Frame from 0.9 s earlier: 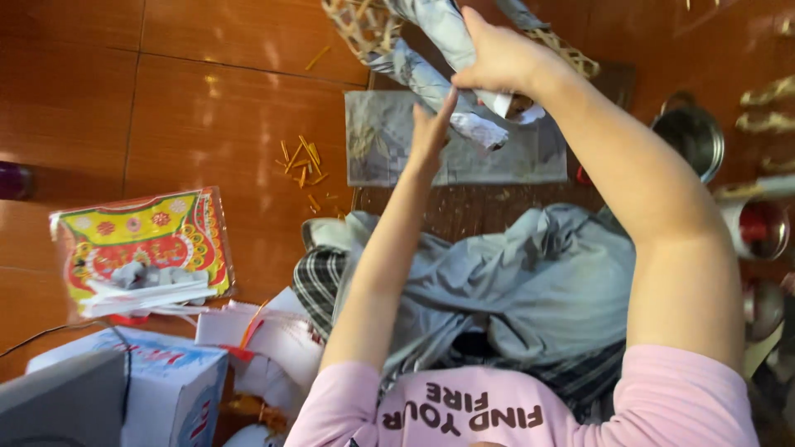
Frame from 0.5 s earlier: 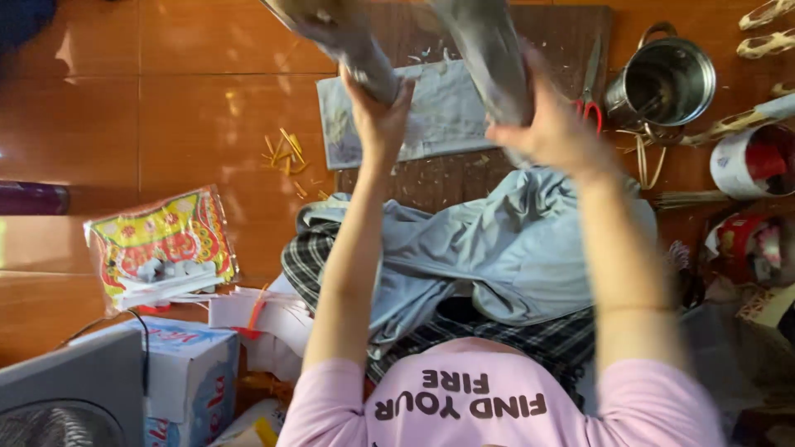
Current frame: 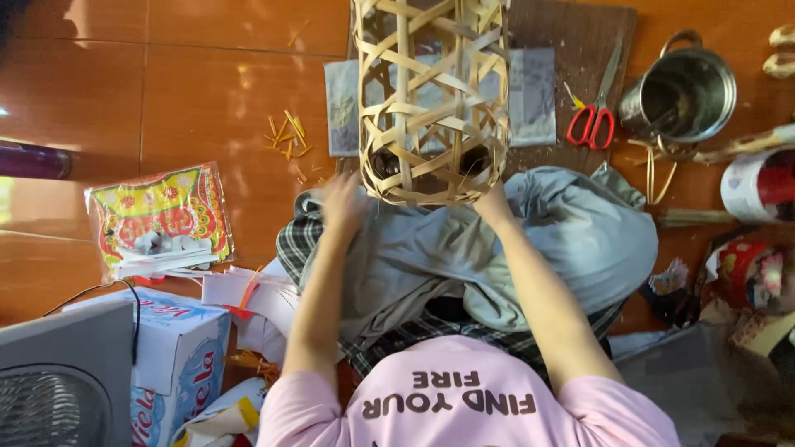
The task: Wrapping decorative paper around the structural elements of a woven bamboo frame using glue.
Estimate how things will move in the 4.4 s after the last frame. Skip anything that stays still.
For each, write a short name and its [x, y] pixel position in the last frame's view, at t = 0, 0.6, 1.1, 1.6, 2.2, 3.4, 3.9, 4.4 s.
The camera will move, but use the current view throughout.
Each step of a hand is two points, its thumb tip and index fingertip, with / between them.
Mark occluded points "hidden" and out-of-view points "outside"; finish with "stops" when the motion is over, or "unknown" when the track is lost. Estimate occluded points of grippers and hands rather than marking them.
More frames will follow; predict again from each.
woven bamboo frame with paper-wrapped legs: [432, 99] [449, 93] [485, 87] [501, 80] [498, 71] [496, 128] [490, 112] [505, 95]
left hand: [368, 192]/[357, 170] [271, 220]/[235, 205] [426, 163]/[419, 141] [431, 147]/[421, 131] [431, 167]/[421, 129] [437, 171]/[398, 90] [445, 179]/[422, 84] [448, 162]/[428, 76]
right hand: [463, 185]/[465, 179] [464, 172]/[467, 163] [486, 169]/[483, 161] [485, 158]/[484, 149] [591, 34]/[568, 32] [501, 198]/[499, 198] [415, 158]/[416, 128] [410, 158]/[412, 130]

